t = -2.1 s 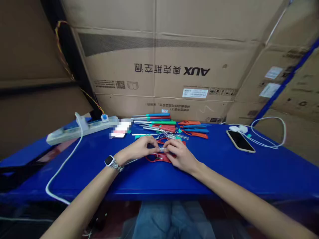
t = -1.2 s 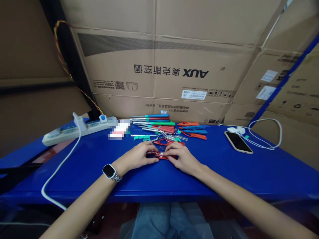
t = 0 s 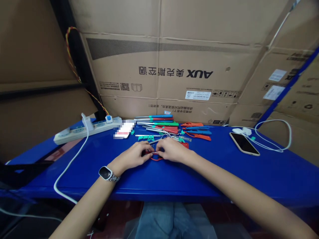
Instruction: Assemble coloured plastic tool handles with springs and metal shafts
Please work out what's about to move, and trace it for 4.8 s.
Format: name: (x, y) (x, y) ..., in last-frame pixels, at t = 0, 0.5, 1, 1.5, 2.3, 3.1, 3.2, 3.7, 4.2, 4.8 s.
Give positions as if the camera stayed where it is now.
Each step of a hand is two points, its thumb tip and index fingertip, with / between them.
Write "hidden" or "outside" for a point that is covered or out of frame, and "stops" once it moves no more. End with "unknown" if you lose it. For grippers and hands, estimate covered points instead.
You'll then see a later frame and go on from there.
red handle base shell: (158, 157) (158, 156) (159, 157) (159, 157) (160, 157) (161, 157) (161, 157) (160, 157) (170, 155) (170, 155)
silver metal shaft: hidden (154, 153) (154, 154) (152, 154) (152, 154) (120, 155) (120, 155) (119, 158) (148, 152) (145, 152)
left hand: (153, 153)/(155, 154) (152, 151)/(154, 154) (152, 152)/(152, 155) (148, 156)/(151, 158) (149, 156)/(152, 157) (147, 154)/(153, 154) (147, 154)/(154, 154) (150, 156)/(152, 156) (151, 153)/(154, 151) (151, 136)/(153, 138)
right hand: (158, 152)/(157, 154) (163, 152)/(160, 154) (163, 152)/(161, 155) (164, 152)/(162, 156) (164, 152)/(162, 155) (165, 152)/(164, 155) (165, 153)/(164, 155) (165, 152)/(164, 155) (173, 143)/(171, 141) (167, 138)/(166, 140)

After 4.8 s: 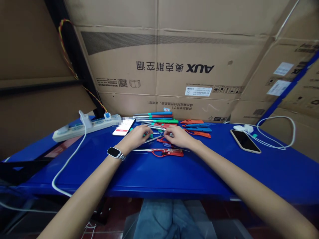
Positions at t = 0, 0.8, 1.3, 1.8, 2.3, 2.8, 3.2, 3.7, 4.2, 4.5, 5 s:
red handle base shell: (169, 153) (169, 153) (169, 153) (169, 153) (169, 153) (169, 153) (165, 152) (164, 152) (165, 152) (166, 153) (159, 154)
silver metal shaft: (141, 150) (141, 150) (141, 150) (141, 150) (141, 150) (141, 150) (141, 150) (141, 150) (141, 150) (141, 150) (124, 152)
green plastic trigger: hidden hidden hidden (157, 137) (159, 138) (161, 138) (156, 146) (158, 150) (159, 151) stops
left hand: (150, 134)/(152, 136) (147, 136)/(150, 138) (148, 136)/(150, 138) (158, 139)/(160, 137) (159, 138)/(157, 133) (157, 140)/(161, 137) (153, 143)/(162, 143) (157, 147)/(158, 150) (158, 148)/(158, 151) stops
right hand: (166, 136)/(165, 138) (161, 132)/(159, 130) (163, 130)/(162, 130) (156, 135)/(161, 139) (158, 140)/(160, 139) (162, 138)/(162, 145) (168, 152)/(165, 152) (168, 151)/(165, 153) (171, 157)/(167, 158) (171, 157)/(167, 158) (161, 153)/(164, 151)

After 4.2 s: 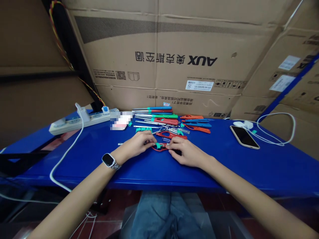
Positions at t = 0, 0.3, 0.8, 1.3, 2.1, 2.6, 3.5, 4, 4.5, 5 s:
red handle base shell: (164, 147) (165, 147) (158, 148) (158, 148) (159, 148) (159, 147) (162, 148) (173, 145) (158, 147) (158, 147)
silver metal shaft: (121, 144) (121, 144) (121, 146) (121, 146) (121, 147) hidden hidden (123, 146) (144, 144) (144, 144)
red handle cover shell: (171, 136) (171, 136) (171, 136) (171, 136) (171, 136) (171, 136) (171, 136) (165, 135) (166, 122) (162, 140)
left hand: (157, 143)/(156, 145) (158, 144)/(158, 146) (158, 144)/(156, 145) (157, 149)/(157, 151) (157, 148)/(157, 151) (157, 148)/(156, 151) (156, 148)/(157, 148) (159, 149)/(160, 151) (153, 135)/(154, 138) (154, 136)/(154, 135)
right hand: (170, 151)/(166, 152) (170, 151)/(165, 153) (160, 147)/(162, 145) (162, 146)/(161, 146) (163, 145)/(162, 146) (163, 145)/(161, 144) (165, 144)/(159, 138) (168, 136)/(171, 134) (168, 127)/(168, 126) (158, 148)/(163, 139)

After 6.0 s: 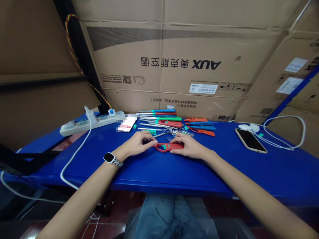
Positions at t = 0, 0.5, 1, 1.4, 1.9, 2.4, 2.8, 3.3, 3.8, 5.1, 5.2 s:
silver metal shaft: (138, 146) (129, 146) (131, 141) (126, 144) (119, 152) (117, 152) (112, 153) stops
green plastic trigger: (161, 147) (164, 147) (164, 148) (162, 149) (159, 150) (155, 150) (152, 149) stops
red handle cover shell: (169, 147) (170, 147) (170, 147) (168, 150) (165, 151) (163, 151) (158, 151) stops
small purple screwdriver: hidden hidden hidden hidden (168, 145) (167, 138) (165, 125) (167, 127) (176, 122) stops
left hand: (158, 142)/(156, 145) (166, 152)/(162, 147) (164, 148)/(164, 145) (160, 151)/(160, 150) (161, 154)/(157, 152) (162, 154)/(162, 150) (150, 132)/(149, 137) (151, 134)/(149, 140) (162, 138)/(158, 137) (159, 137)/(160, 138) (159, 137)/(159, 139)
right hand: (170, 152)/(169, 144) (172, 150)/(171, 147) (172, 153)/(173, 146) (175, 155)/(174, 151) (173, 145)/(172, 148) (172, 141)/(173, 140) (161, 128)/(165, 126) (162, 130)/(164, 128) (170, 122)/(174, 123) stops

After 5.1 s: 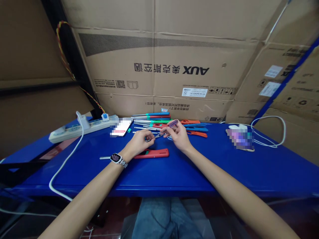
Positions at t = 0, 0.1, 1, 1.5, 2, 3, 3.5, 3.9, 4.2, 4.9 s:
silver metal shaft: (106, 158) (106, 158) (114, 156) stops
red handle cover shell: (153, 154) (153, 154) (160, 151) stops
small purple screwdriver: (170, 125) (170, 125) (170, 128) (168, 129) (168, 129) (167, 129) (164, 129) (165, 130) stops
left hand: (153, 140)/(154, 141) (153, 140)/(154, 142) (165, 155)/(163, 152) (165, 154)/(162, 152) (165, 153)/(161, 151) stops
right hand: (165, 126)/(169, 126) (164, 127)/(168, 127) (164, 130)/(169, 130) (163, 132)/(167, 132) (163, 133)/(168, 133) (161, 134)/(167, 134) (158, 133)/(162, 128) (165, 126)/(168, 129) (164, 127)/(166, 125) (166, 125)/(162, 128)

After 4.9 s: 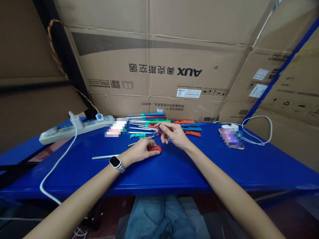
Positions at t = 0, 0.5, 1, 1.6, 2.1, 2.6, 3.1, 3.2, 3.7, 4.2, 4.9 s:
small purple screwdriver: (160, 132) (159, 130) (162, 128) (165, 128) (163, 130) (162, 132) (161, 133) (162, 130) (159, 130) (158, 131) (162, 129)
left hand: (161, 152)/(156, 152) (157, 134)/(156, 136) (168, 124)/(165, 119) (169, 125)/(164, 126) (168, 124)/(162, 126) (167, 125)/(162, 124) (165, 124)/(165, 121) (167, 126)/(162, 125) (154, 131)/(155, 125) (158, 151)/(158, 148) (158, 152)/(158, 149)
right hand: (160, 125)/(156, 129) (154, 128)/(166, 127) (158, 130)/(161, 125) (155, 133)/(165, 129) (154, 133)/(161, 130) (156, 132)/(163, 132) (158, 133)/(163, 133) (155, 134)/(165, 132) (157, 132)/(161, 132) (158, 128)/(153, 125) (156, 128)/(163, 128)

